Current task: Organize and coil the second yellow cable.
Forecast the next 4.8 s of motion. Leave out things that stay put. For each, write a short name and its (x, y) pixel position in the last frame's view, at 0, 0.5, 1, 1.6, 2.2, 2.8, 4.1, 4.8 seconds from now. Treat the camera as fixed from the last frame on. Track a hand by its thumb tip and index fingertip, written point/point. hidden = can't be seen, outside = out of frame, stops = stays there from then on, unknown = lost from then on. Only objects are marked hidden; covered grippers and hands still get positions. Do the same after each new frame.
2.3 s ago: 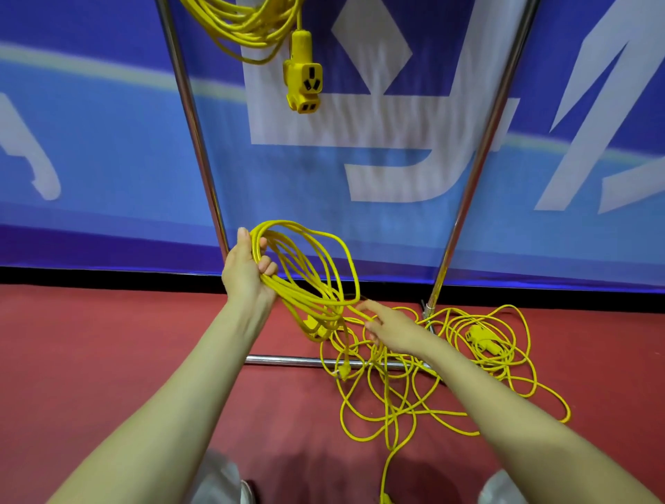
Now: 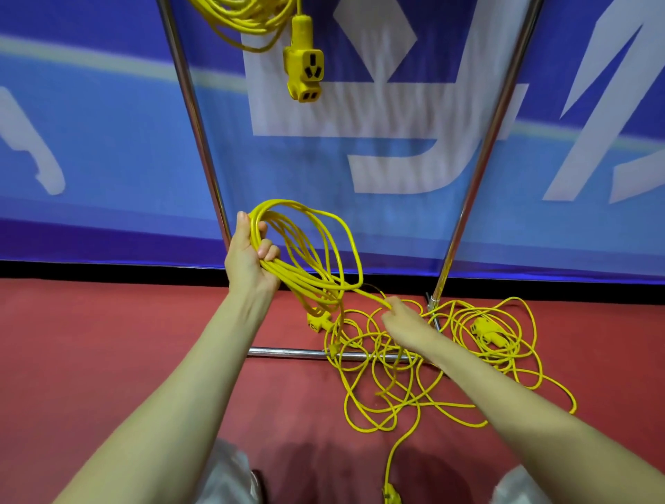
yellow extension cable: (311, 274) (306, 287) (313, 282) (328, 298) (325, 301) (333, 308) (312, 318) (341, 305)
left hand: (244, 215)/(257, 221) (246, 225)/(259, 233) (259, 223)/(270, 230) (296, 226)/(303, 239) (307, 230)/(316, 243) (318, 237)/(324, 248) (331, 267)/(330, 266) (301, 232)/(314, 231)
right hand: (384, 314)/(379, 307) (357, 334)/(341, 323) (329, 324)/(335, 311) (324, 328)/(347, 302) (344, 317)/(329, 301) (357, 286)/(345, 269) (396, 246)/(390, 242) (402, 306)/(403, 313)

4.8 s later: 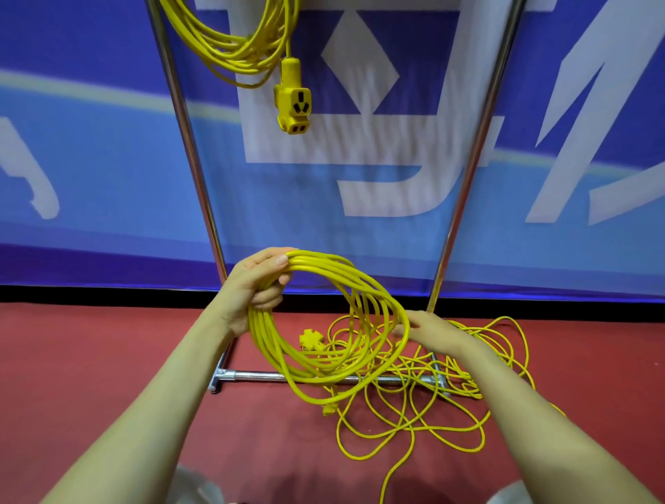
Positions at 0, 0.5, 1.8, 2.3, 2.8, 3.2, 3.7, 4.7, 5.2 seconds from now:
yellow extension cable: (329, 328) (319, 306) (305, 286) (302, 288) (294, 310) (299, 312) (309, 319) (332, 329) (326, 339)
left hand: (287, 260)/(301, 257) (266, 240)/(272, 252) (236, 233)/(244, 234) (235, 238)/(244, 242) (233, 255)/(239, 265) (247, 258)/(251, 266) (259, 261)/(263, 269) (310, 257)/(314, 268) (327, 261)/(346, 280)
right hand: (390, 329)/(392, 335) (412, 283)/(415, 286) (404, 314)/(408, 308) (381, 329)/(372, 316) (363, 364)/(329, 349) (332, 363)/(327, 349) (341, 351)/(336, 336) (327, 312)/(360, 300) (343, 285)/(349, 272)

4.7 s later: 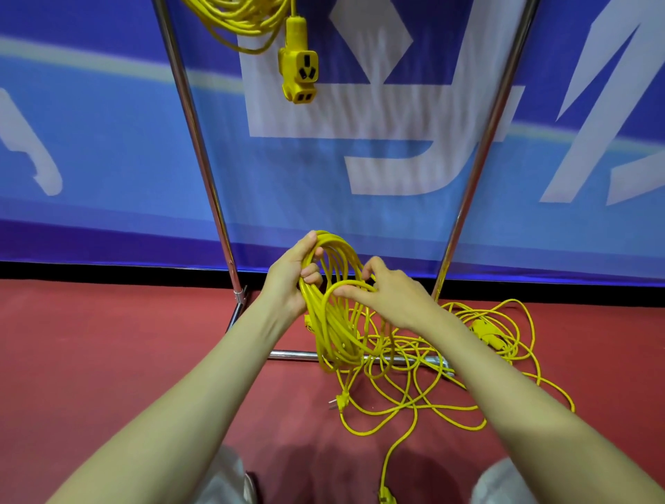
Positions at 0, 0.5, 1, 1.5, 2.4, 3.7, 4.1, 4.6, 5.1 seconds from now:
yellow extension cable: (338, 307) (332, 317) (340, 311) (323, 306) (324, 293) (297, 282) (303, 282) (308, 286) (317, 293)
left hand: (316, 234)/(320, 245) (333, 238)/(353, 257) (349, 254)/(351, 246) (328, 246)/(331, 249) (289, 218)/(297, 229) (233, 220)/(242, 228) (241, 219)/(253, 229) (251, 223)/(259, 234) (273, 228)/(281, 236)
right hand: (333, 290)/(366, 278) (350, 262)/(356, 248) (359, 272)/(377, 272) (431, 243)/(426, 261) (423, 300)/(428, 306) (373, 345)/(359, 327) (367, 345)/(343, 333) (351, 342)/(346, 322) (344, 311)/(365, 290)

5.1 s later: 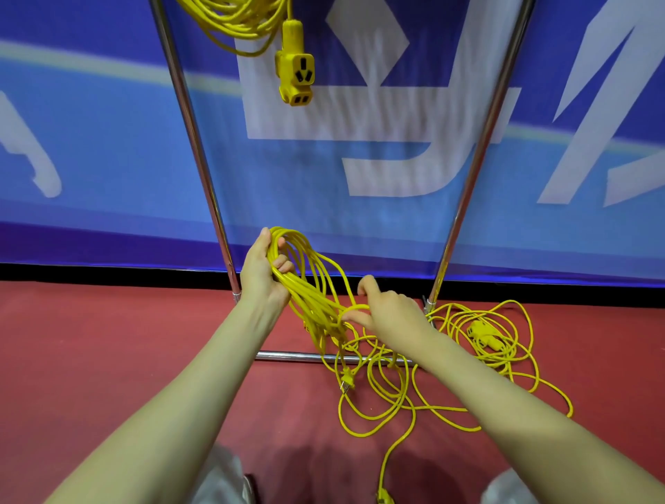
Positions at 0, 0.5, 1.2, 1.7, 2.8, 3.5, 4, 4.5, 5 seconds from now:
yellow extension cable: (314, 294) (321, 309) (326, 315) (334, 334) (331, 308) (327, 306) (314, 292) (334, 333) (331, 320)
left hand: (270, 229)/(278, 238) (294, 239)/(299, 249) (310, 242)/(316, 256) (342, 261)/(346, 269) (332, 250)/(337, 237) unknown
right hand: (341, 313)/(362, 292) (337, 323)/(323, 318) (340, 298)/(332, 283) (324, 299)/(366, 285) (362, 320)/(374, 320) (413, 315)/(421, 316) (406, 256)/(407, 263) (378, 239)/(382, 246) (341, 311)/(344, 315)

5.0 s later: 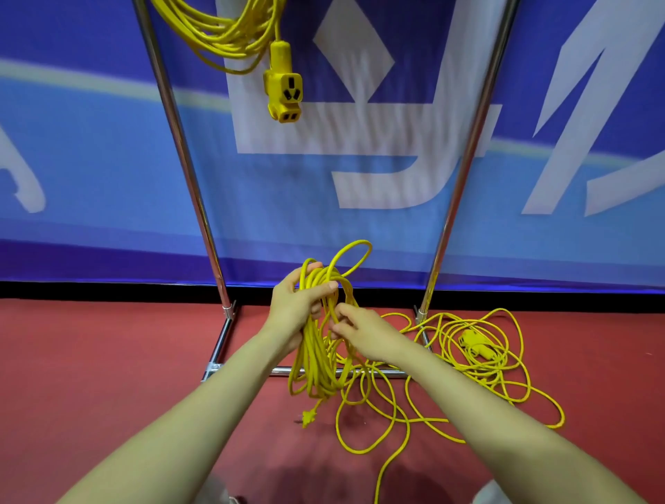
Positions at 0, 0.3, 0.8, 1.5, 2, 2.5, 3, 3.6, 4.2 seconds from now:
yellow extension cable: (322, 335) (310, 342) (338, 368) (348, 354) (333, 353) (343, 354) (351, 352) (356, 348) (339, 349)
left hand: (336, 287)/(326, 270) (336, 308)/(312, 286) (342, 351)/(351, 329) (343, 317)/(355, 298) (328, 314)/(340, 294) (338, 311)/(340, 299) (340, 310)/(340, 289) (338, 318)/(330, 313) (328, 316)/(327, 311)
right hand: (332, 326)/(335, 329) (379, 272)/(369, 259) (371, 274)/(363, 265) (365, 284)/(372, 298) (379, 276)/(375, 278) (349, 319)/(343, 284) (361, 311)/(356, 299) (361, 317)/(352, 300) (361, 300)/(359, 286)

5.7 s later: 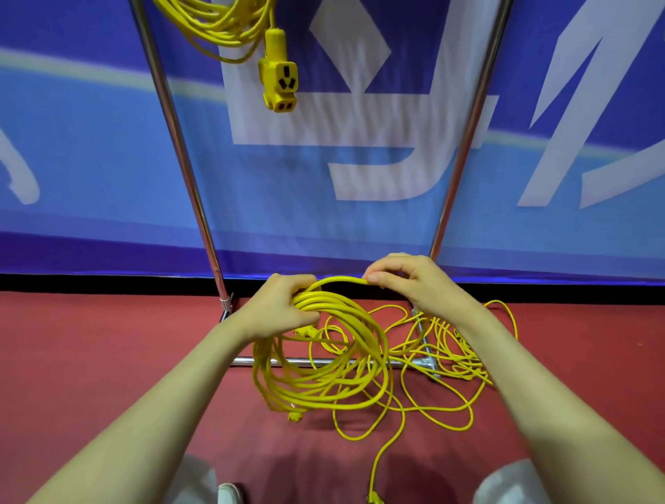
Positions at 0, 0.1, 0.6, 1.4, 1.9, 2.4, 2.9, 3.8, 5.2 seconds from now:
yellow extension cable: (325, 350) (328, 351) (334, 349) (323, 304) (327, 339) (308, 310) (294, 315) (319, 333) (309, 335)
left hand: (314, 314)/(309, 307) (315, 315)/(310, 308) (323, 316)/(325, 307) (288, 244)/(283, 252) (344, 312)/(338, 302) (312, 268)/(305, 269) (308, 292)/(300, 286) (314, 291)/(322, 278) (311, 296)/(311, 279)
right hand: (367, 278)/(363, 281) (366, 278)/(361, 281) (345, 288)/(345, 291) (392, 318)/(399, 326) (377, 242)/(362, 244) (322, 331)/(316, 326) (360, 255)/(355, 252) (351, 281)/(352, 272) (343, 308)/(348, 263)

